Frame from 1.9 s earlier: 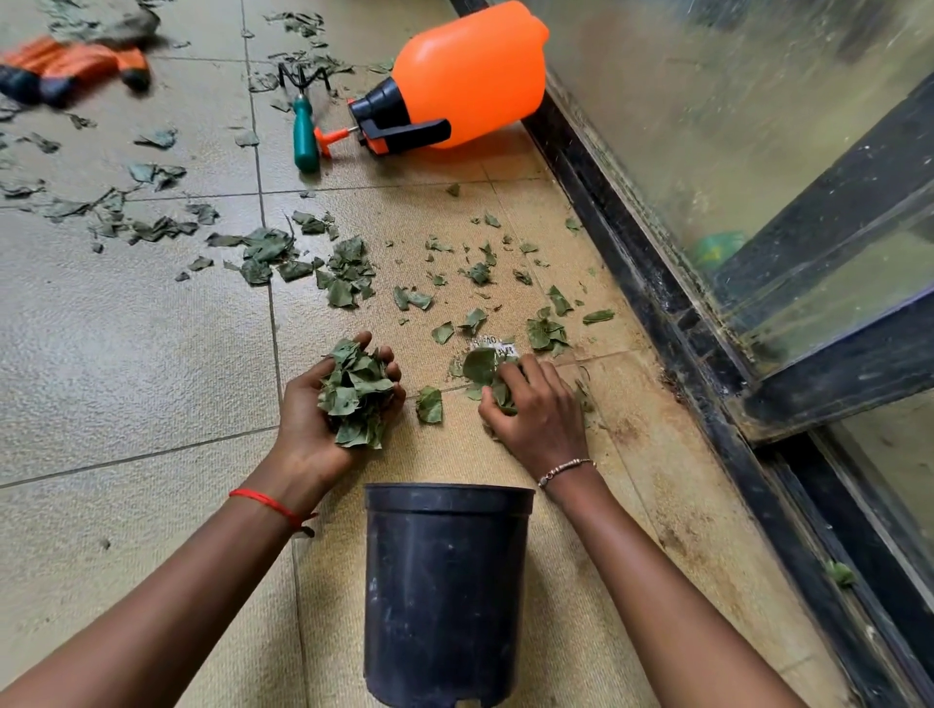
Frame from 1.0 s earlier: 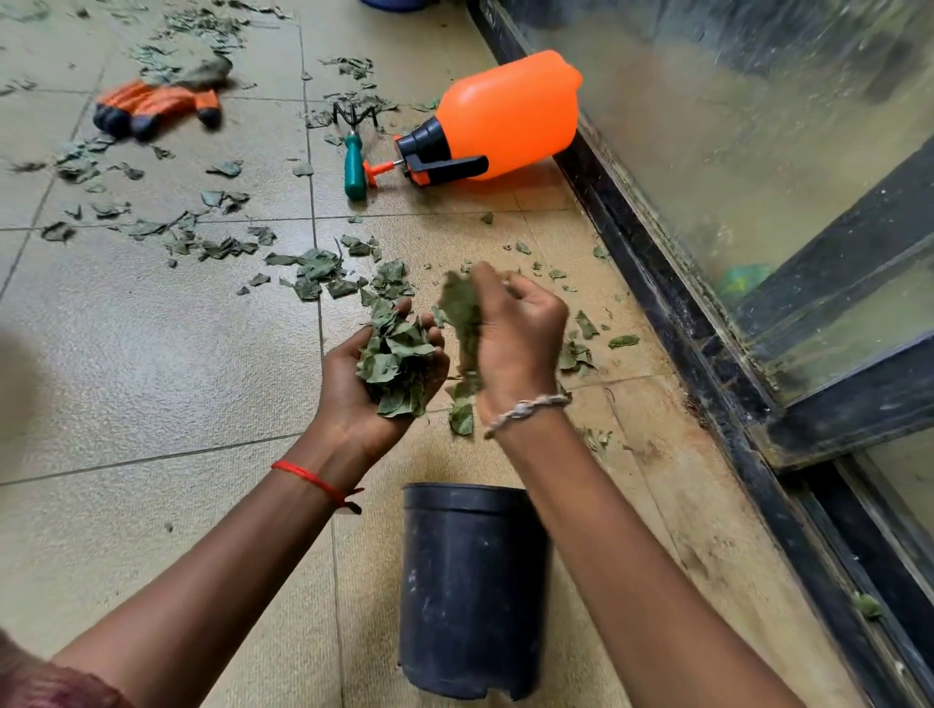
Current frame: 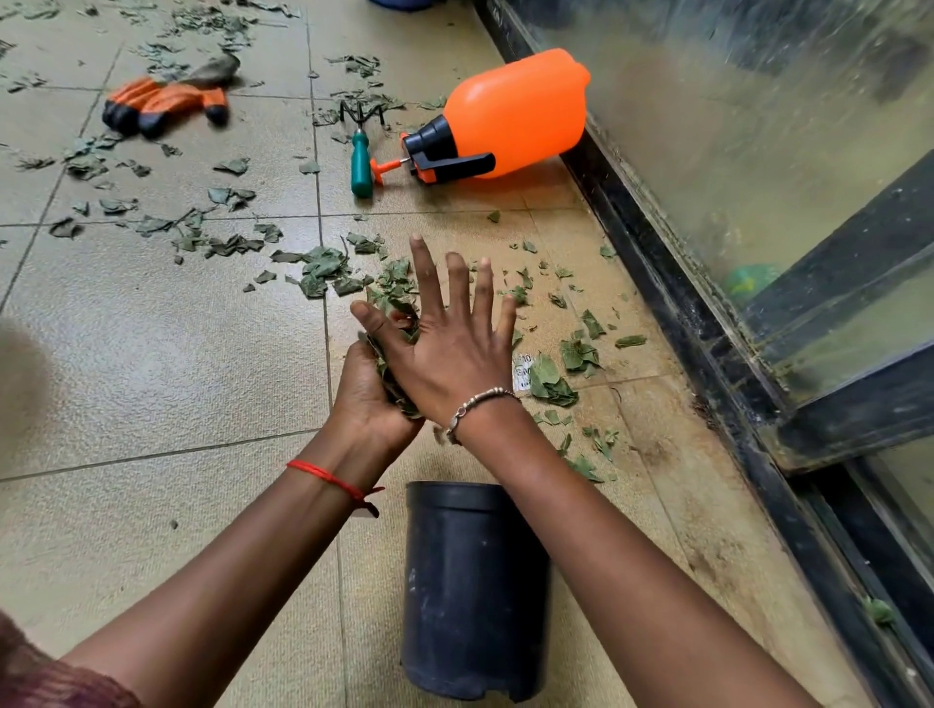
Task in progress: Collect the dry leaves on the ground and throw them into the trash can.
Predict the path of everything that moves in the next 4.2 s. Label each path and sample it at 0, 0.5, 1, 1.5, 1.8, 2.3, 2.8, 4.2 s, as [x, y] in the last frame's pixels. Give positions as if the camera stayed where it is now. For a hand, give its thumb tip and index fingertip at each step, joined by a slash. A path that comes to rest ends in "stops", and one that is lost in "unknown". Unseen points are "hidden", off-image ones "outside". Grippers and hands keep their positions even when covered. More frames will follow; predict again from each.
large handful of dry green leaves: [391, 365] [378, 380] [348, 392] [321, 405] [313, 412] [306, 421] [321, 424] [340, 421]
left hand: [407, 295]/[432, 299] [388, 340]/[375, 326] [354, 352]/[345, 342] [321, 366]/[320, 356] [312, 367]/[311, 357] [306, 378]/[306, 366] [319, 381]/[318, 370] [348, 376]/[348, 372]
right hand: [366, 309]/[418, 232] [546, 392]/[581, 342] [560, 351]/[599, 321] [514, 381]/[502, 342] [503, 487]/[515, 367] [452, 399]/[450, 339] [434, 413]/[443, 338] [410, 404]/[401, 376]

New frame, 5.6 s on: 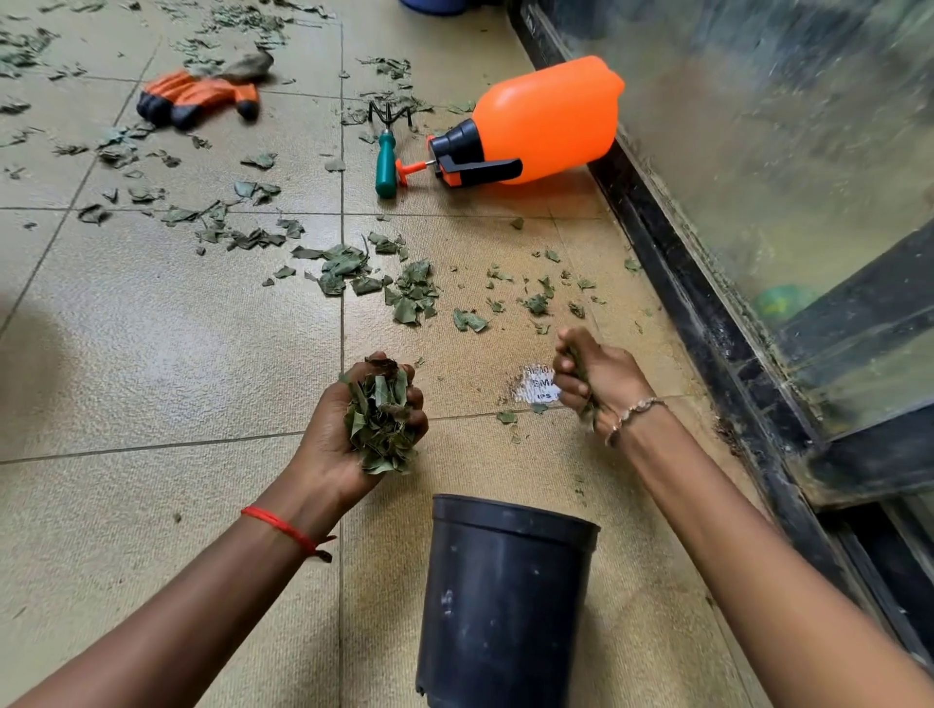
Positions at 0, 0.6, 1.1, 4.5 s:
large handful of dry green leaves: [379, 419] [358, 425] [361, 426] hidden
left hand: [400, 359]/[393, 366] [381, 370]/[373, 369] [373, 380]/[365, 367] unknown
right hand: [556, 330]/[558, 351] [533, 401]/[539, 394] [501, 418]/[511, 403] unknown

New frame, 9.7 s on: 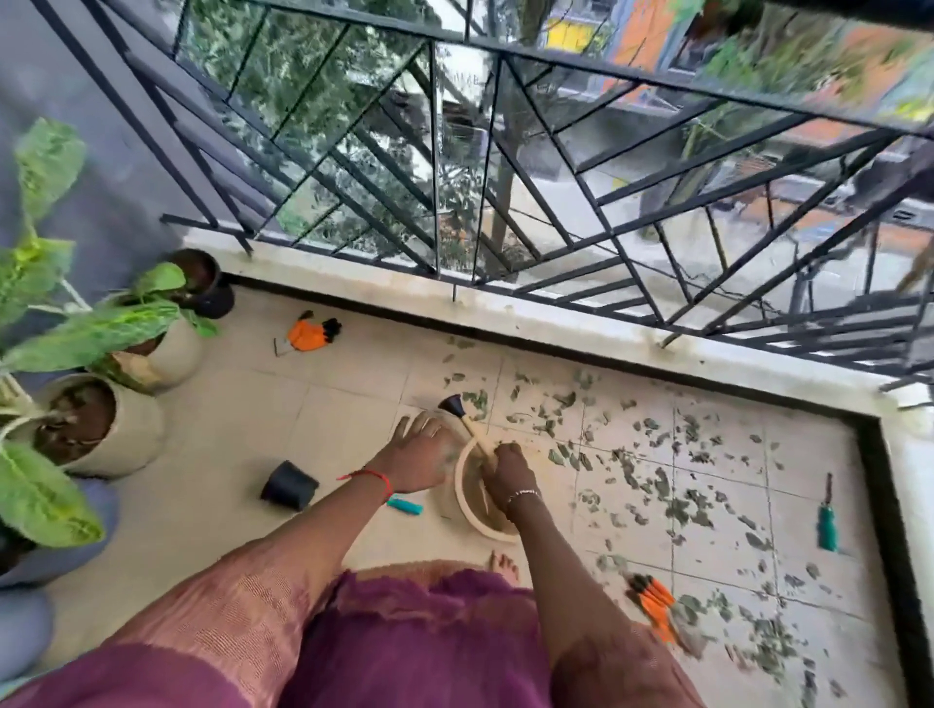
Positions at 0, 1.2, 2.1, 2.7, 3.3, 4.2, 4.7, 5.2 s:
small handful of dry green leaves: hidden hidden [474, 400] [474, 400] [474, 400] [454, 381] [453, 377] [447, 372]
left hand: [448, 466]/[452, 424] [395, 306]/[421, 278] [374, 334]/[413, 338] [418, 399]/[455, 392] [435, 407]/[471, 395] [445, 377]/[467, 368] [460, 367]/[481, 356] [465, 371]/[481, 372]
right hand: [484, 462]/[495, 456] [420, 327]/[457, 332] [375, 379]/[396, 402] [430, 443]/[442, 467] [479, 426]/[498, 438] [459, 384]/[474, 383] [461, 380]/[480, 386] [457, 374]/[469, 371]

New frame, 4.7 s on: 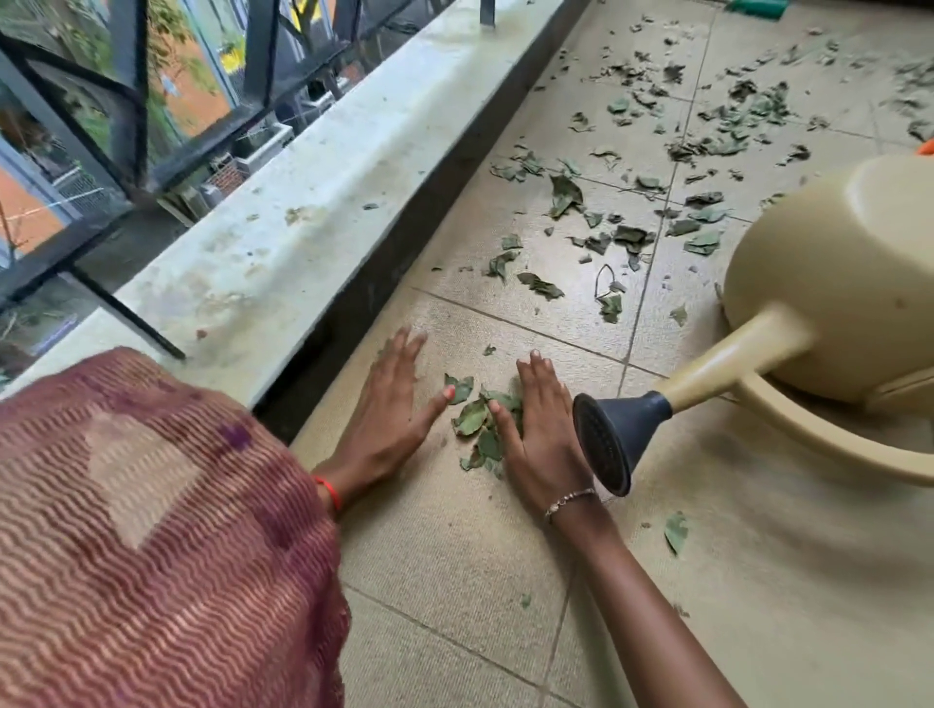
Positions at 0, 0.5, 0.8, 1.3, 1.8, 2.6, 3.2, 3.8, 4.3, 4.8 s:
small handful of dry green leaves: [480, 423] [459, 438] [508, 467] [511, 468] [490, 469] [464, 440] [446, 437] [403, 420] [411, 435] [387, 424]
left hand: [453, 390]/[425, 325] [473, 373]/[475, 336] [518, 414]/[525, 377] [515, 425]/[523, 393] [486, 394]/[506, 383] [438, 380]/[459, 376] [406, 375]/[435, 370] [418, 401]/[466, 393] [426, 389]/[429, 402] [392, 369]/[404, 382]
right hand: [493, 399]/[519, 350] [475, 406]/[463, 374] [515, 458]/[533, 407] [516, 478]/[574, 443] [437, 537]/[550, 493] [431, 442]/[466, 380] [465, 440]/[446, 434] [399, 414]/[406, 380] [454, 408]/[468, 363] [430, 435]/[463, 378]

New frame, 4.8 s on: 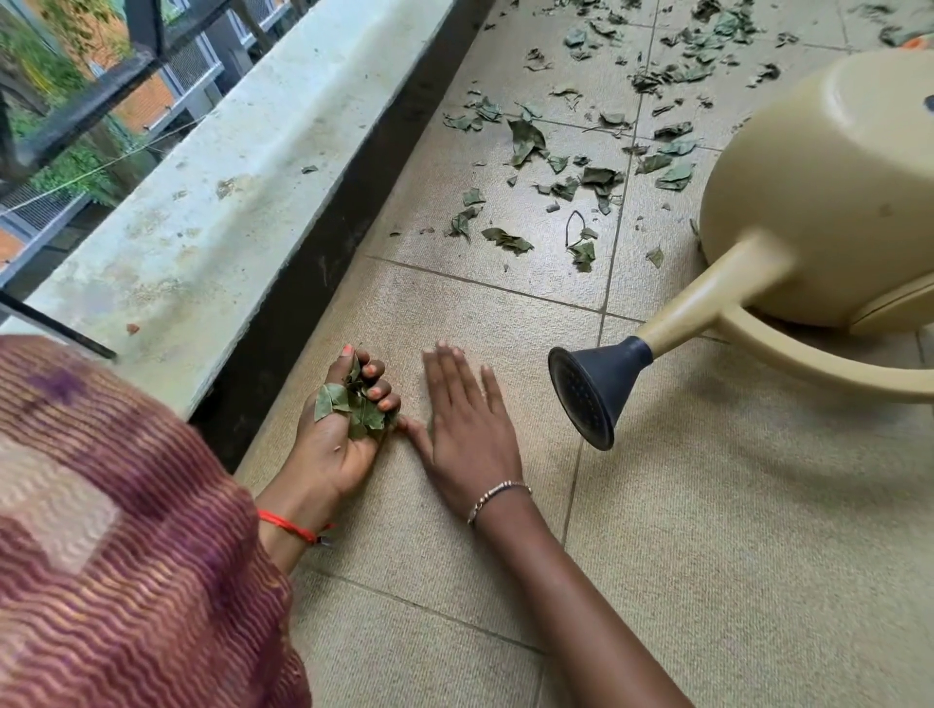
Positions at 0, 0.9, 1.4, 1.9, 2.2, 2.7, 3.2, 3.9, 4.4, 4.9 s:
small handful of dry green leaves: [352, 403] [385, 407] [392, 427] [386, 423] [381, 417] [376, 407] [392, 400] [400, 422] [405, 418] [410, 413]
left hand: [354, 344]/[366, 357] [391, 348]/[402, 360] [436, 368]/[431, 381] [412, 394]/[416, 382] [396, 377]/[399, 375] [391, 365]/[390, 363] [409, 361]/[410, 357] [433, 374]/[429, 409] unknown
right hand: [402, 410]/[432, 347] [475, 532]/[472, 532] [410, 416]/[399, 396] [417, 430]/[394, 408] [464, 445]/[475, 391] [472, 494]/[431, 464] [480, 545]/[464, 551] [428, 412]/[410, 402] [407, 429]/[385, 398] [422, 420]/[400, 391]

